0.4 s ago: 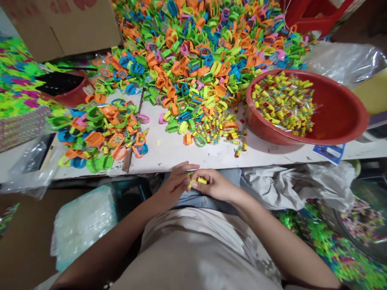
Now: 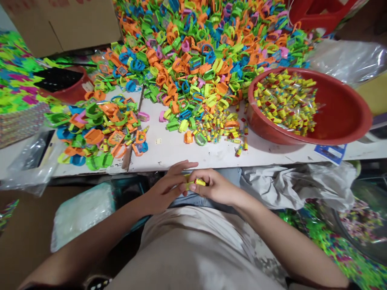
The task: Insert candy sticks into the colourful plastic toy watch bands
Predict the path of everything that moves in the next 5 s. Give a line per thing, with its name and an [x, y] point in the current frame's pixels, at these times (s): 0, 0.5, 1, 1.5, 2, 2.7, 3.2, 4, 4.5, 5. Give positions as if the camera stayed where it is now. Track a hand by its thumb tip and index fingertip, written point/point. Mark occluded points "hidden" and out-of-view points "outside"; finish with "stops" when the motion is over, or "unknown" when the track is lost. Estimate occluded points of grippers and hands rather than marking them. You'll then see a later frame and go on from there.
yellow toy watch band: [189, 182] [190, 187] [190, 178] [188, 174] [184, 170] [188, 161] [190, 168] [192, 175] [194, 203] [189, 194]
yellow-capped candy stick: [200, 182] [201, 186] [203, 181] [205, 174] [214, 160] [222, 146] stops
left hand: [189, 186]/[193, 196] [191, 192]/[193, 205] [188, 184]/[191, 190] [184, 175]/[184, 174] [179, 163]/[180, 157] [186, 166]/[186, 171] [188, 172]/[190, 173] [191, 177]/[190, 184] [192, 198]/[189, 208] [189, 198]/[190, 200]
right hand: [187, 189]/[193, 192] [187, 194]/[194, 197] [191, 185]/[192, 183] [197, 173]/[195, 168] [207, 154]/[205, 148] [187, 172]/[189, 176] [198, 167]/[189, 162] [197, 177]/[195, 184] [194, 200]/[195, 205] [194, 195]/[193, 196]

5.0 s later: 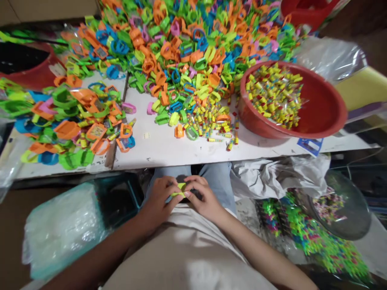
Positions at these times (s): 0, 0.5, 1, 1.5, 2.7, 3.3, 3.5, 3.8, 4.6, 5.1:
yellow toy watch band: [180, 190] [172, 168] [172, 166] [169, 165] [169, 172] [109, 136] stops
yellow-capped candy stick: hidden [215, 138] [194, 162] [187, 167] [181, 175] [115, 127] stops
green toy watch band: hidden hidden hidden hidden [157, 116] [157, 116] [157, 116] [157, 121] [158, 132] [164, 137]
pink candy stick: hidden hidden hidden hidden hidden hidden hidden hidden [160, 101] [204, 131]
left hand: [181, 194]/[182, 196] [180, 175]/[174, 161] [180, 174]/[176, 157] [176, 172]/[173, 156] [176, 175]/[176, 165] [124, 141]/[116, 131] [137, 135]/[135, 124] [161, 122]/[162, 113] [160, 134]/[163, 131] [169, 140]/[163, 136]
right hand: [185, 191]/[184, 192] [209, 142]/[209, 140] [191, 166]/[191, 162] [189, 169]/[188, 170] [179, 176]/[182, 177] [199, 145]/[197, 139] [196, 128]/[192, 126] [168, 107]/[167, 107] [157, 99]/[158, 99] [208, 130]/[201, 128]

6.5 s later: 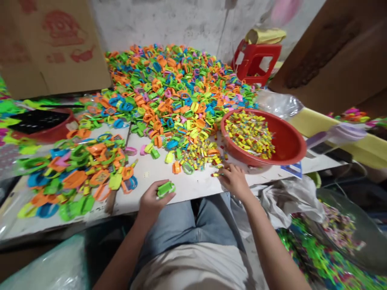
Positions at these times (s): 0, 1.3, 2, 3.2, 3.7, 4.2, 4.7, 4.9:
green toy watch band: [165, 189] [174, 197] [149, 187] [142, 170] stops
yellow-capped candy stick: [217, 175] [190, 195] [163, 184] [144, 160] stops
pink toy watch band: [143, 150] [143, 150] [143, 150] [163, 160] [161, 173] [181, 191] [179, 193] [179, 195]
yellow-capped candy stick: hidden hidden hidden hidden [208, 170] [193, 186] [195, 192] [195, 192]
left hand: [173, 192]/[167, 182] [182, 204]/[177, 188] [156, 187]/[152, 177] [170, 162]/[167, 156] [164, 174]/[159, 164] [181, 191]/[175, 178] [186, 198]/[179, 185] [186, 200]/[179, 184]
right hand: [221, 175]/[219, 173] [193, 200]/[187, 197] [182, 197]/[185, 184] [215, 174]/[215, 167] [203, 170]/[203, 170] [194, 188]/[190, 185] [195, 193]/[193, 190] [196, 194]/[193, 191]

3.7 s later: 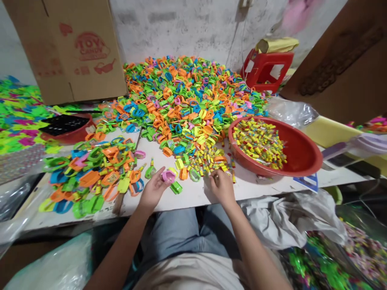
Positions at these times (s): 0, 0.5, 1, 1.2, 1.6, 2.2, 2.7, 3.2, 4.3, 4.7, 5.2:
pink toy watch band: [168, 176] [187, 196] [185, 198] [185, 199] [184, 205] [150, 173] [146, 168] stops
yellow-capped candy stick: [215, 176] [199, 192] [201, 197] [201, 198] [198, 206] [158, 170] [153, 165] [147, 160] stops
yellow toy watch band: [173, 172] [173, 172] [173, 172] [173, 172] [173, 172] [173, 172] [173, 172] [182, 180] [182, 198] [182, 206] [148, 163]
yellow-capped candy stick: hidden hidden hidden hidden hidden hidden [215, 178] [194, 198] [197, 198] [196, 210] [156, 161]
left hand: [172, 178]/[166, 167] [188, 196]/[182, 183] [192, 204]/[186, 190] [192, 206]/[185, 188] [192, 209]/[189, 194] [155, 176]/[157, 170] [168, 171]/[171, 166] [183, 185]/[173, 175] [193, 203]/[189, 187] [193, 209]/[193, 196] [155, 168]/[155, 159]
right hand: [210, 176]/[210, 176] [200, 194]/[196, 190] [201, 199]/[199, 196] [202, 200]/[199, 197] [195, 210]/[198, 208] [205, 178]/[203, 171] [208, 179]/[210, 177] [196, 200]/[191, 197] [200, 202]/[196, 199] [193, 211]/[194, 213] [208, 183]/[201, 175]

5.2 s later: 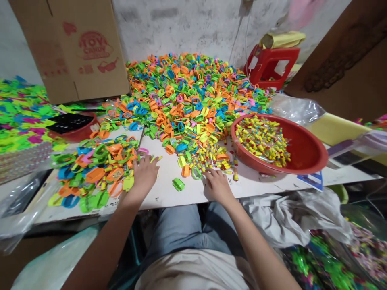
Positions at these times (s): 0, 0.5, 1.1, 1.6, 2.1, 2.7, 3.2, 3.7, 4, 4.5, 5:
yellow toy watch band: [151, 160] [156, 156] [162, 150] [162, 150] [162, 150] [162, 150] [162, 150] [162, 150] [141, 148] [92, 141] [81, 148]
yellow-capped candy stick: [158, 159] [159, 152] [159, 144] [159, 144] [159, 144] [159, 144] [159, 144] [159, 144] hidden hidden hidden
green toy watch band: [178, 184] [178, 184] [180, 184] [183, 193] [184, 196] [180, 203] [168, 193] hidden hidden hidden hidden
yellow-capped candy stick: hidden hidden [207, 192] [200, 195] [197, 195] [194, 207] [184, 194] hidden hidden hidden hidden
left hand: [158, 165]/[157, 157] [152, 161]/[147, 150] [185, 187]/[184, 187] [191, 199]/[189, 187] [191, 201]/[188, 189] [189, 208]/[190, 200] [175, 193]/[175, 186] [154, 157]/[150, 153] [167, 153]/[167, 153] [95, 146]/[92, 133] [85, 154]/[83, 146]
right hand: [210, 181]/[203, 173] [210, 184]/[205, 181] [206, 189]/[204, 188] [199, 196]/[198, 195] [195, 200]/[196, 199] [191, 209]/[193, 207] [184, 202]/[189, 188] [198, 199]/[195, 188] [200, 201]/[195, 193] [196, 205]/[191, 201] [202, 199]/[197, 193]

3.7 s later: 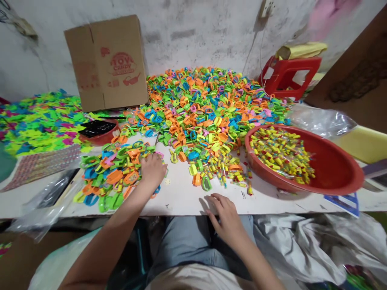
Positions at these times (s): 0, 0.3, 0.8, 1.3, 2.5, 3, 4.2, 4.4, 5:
yellow toy watch band: [174, 157] [156, 154] [116, 145] [107, 151] hidden hidden hidden hidden hidden
orange toy watch band: [197, 180] [197, 180] [197, 180] [197, 180] [195, 197] [199, 206] [208, 228] [206, 228] [210, 226]
yellow-capped candy stick: hidden hidden hidden hidden [218, 193] [219, 206] [223, 235] [219, 236] [223, 234]
left hand: [167, 163]/[163, 159] [179, 160]/[179, 160] [119, 150]/[117, 139] [110, 157]/[108, 150] [200, 200]/[193, 190] [207, 215]/[202, 198] [202, 236]/[210, 220] [210, 239]/[208, 221] [199, 220]/[209, 220]
right hand: [209, 209]/[206, 198] [212, 212]/[207, 203] [207, 217]/[202, 211] [213, 210]/[208, 203] [217, 194]/[214, 191] [215, 211]/[214, 201] [218, 226]/[214, 226] [213, 229]/[208, 219] [218, 229]/[212, 222]

